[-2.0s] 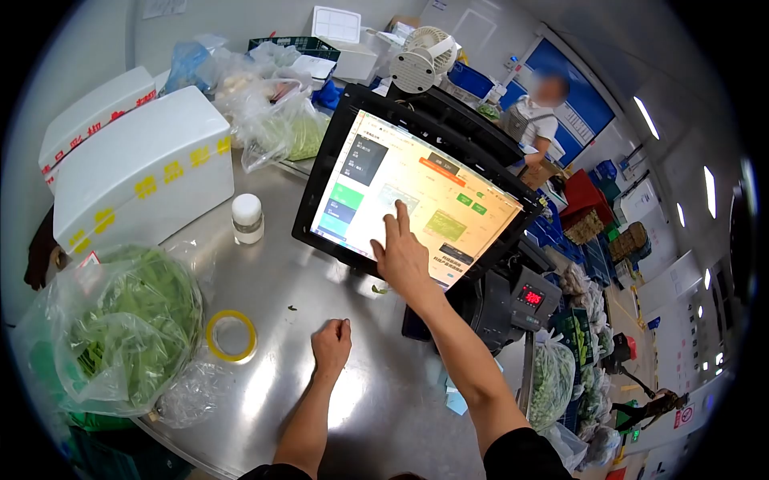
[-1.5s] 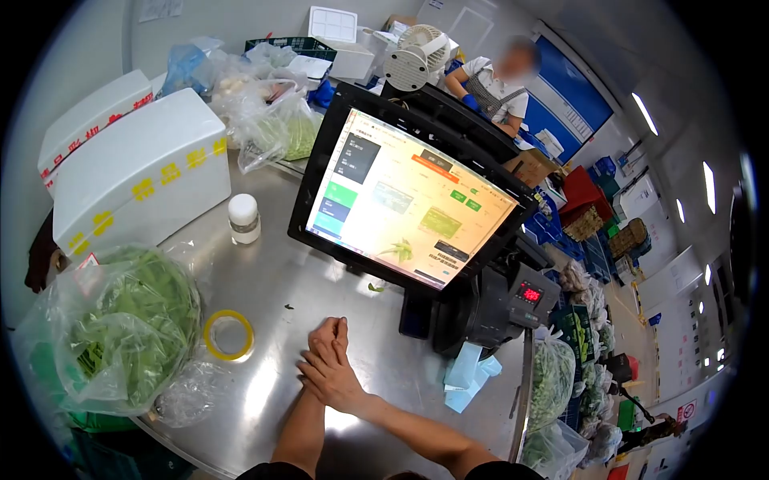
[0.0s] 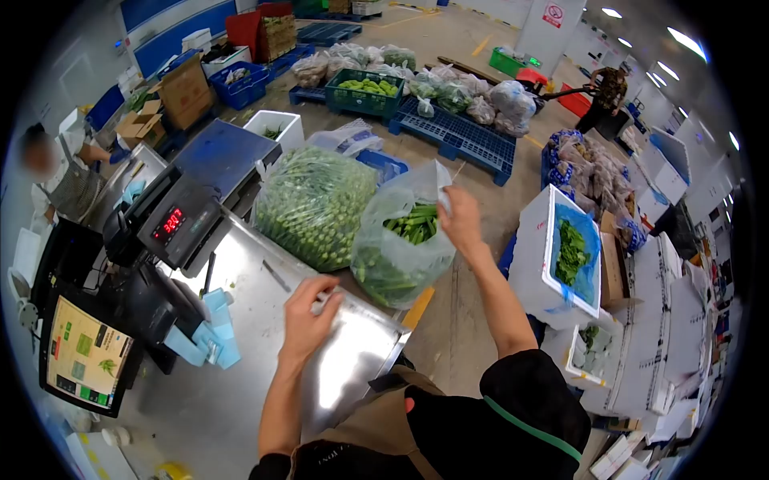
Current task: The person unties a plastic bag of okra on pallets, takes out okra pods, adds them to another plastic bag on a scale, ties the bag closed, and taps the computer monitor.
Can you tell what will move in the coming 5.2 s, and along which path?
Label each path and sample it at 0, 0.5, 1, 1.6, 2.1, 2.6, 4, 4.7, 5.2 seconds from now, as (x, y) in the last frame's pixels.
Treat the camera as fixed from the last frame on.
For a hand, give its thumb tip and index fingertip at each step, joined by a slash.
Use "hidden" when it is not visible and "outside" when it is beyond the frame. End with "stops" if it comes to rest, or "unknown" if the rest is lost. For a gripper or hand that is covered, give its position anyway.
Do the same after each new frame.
clear plastic bag of okra: (402, 240) (429, 208) (440, 176) (424, 195) (422, 182) (427, 193) (417, 207) (400, 207) (407, 188)
left hand: (339, 295)/(334, 283) (349, 190)/(346, 185) (324, 211)/(311, 199) (472, 140)/(471, 135) (368, 249)/(341, 216) (382, 184)/(382, 180) (406, 223)/(409, 214) (378, 193)/(362, 191) (364, 181)/(365, 176)
right hand: (439, 206)/(443, 187) (476, 194)/(470, 188) (484, 161)/(481, 164) (439, 179)/(437, 155) (438, 141)/(427, 158) (403, 193)/(394, 193) (416, 210)/(418, 214) (394, 203)/(391, 198) (424, 199)/(423, 212)

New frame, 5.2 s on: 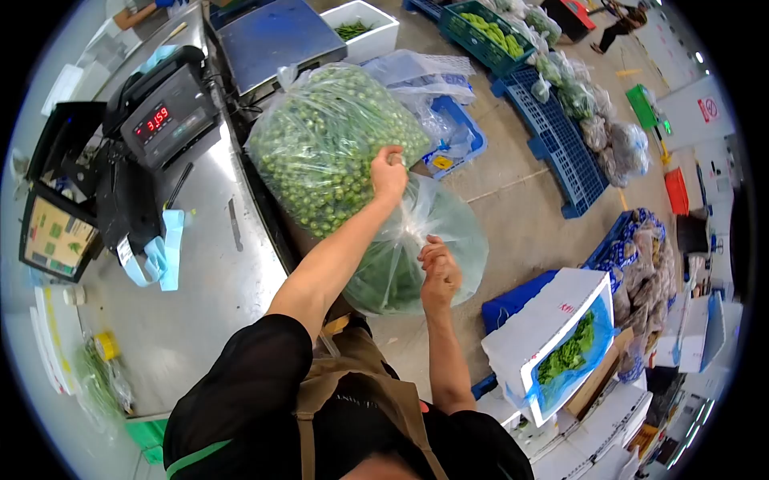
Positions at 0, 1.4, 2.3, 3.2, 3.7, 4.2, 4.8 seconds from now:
clear plastic bag of okra: (412, 246) (384, 287) (410, 254) (398, 266) (408, 274) (411, 265) (391, 261)
left hand: (396, 157)/(403, 151) (433, 251)/(430, 253) (405, 241)/(414, 233) (423, 208)/(410, 227) (425, 185)/(427, 189) (409, 181)/(413, 180) (134, 284)/(129, 281)
right hand: (440, 254)/(429, 266) (470, 245)/(470, 211) (415, 257)/(410, 251) (412, 229)/(410, 220) (408, 249)/(398, 235) (383, 297)/(383, 276) (151, 307)/(138, 300)

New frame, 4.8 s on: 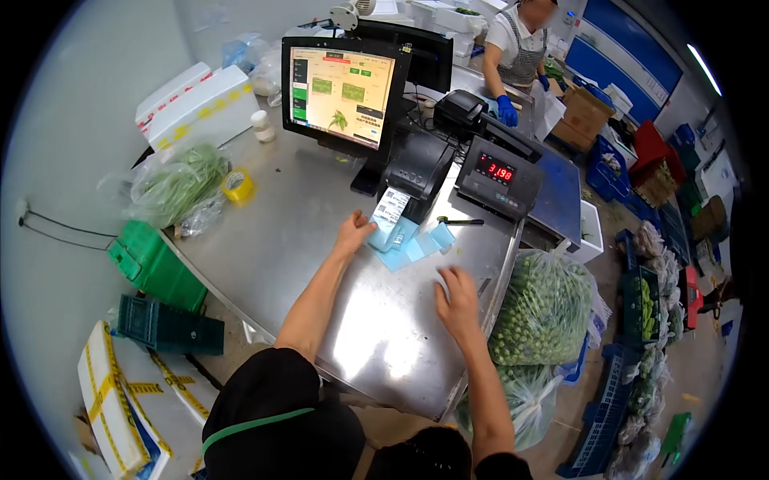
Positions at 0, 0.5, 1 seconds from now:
left hand: (374, 224)/(362, 212) (382, 216)/(385, 213) (377, 213)/(379, 206)
right hand: (439, 286)/(442, 272) (385, 214)/(389, 212) (384, 200)/(390, 200)

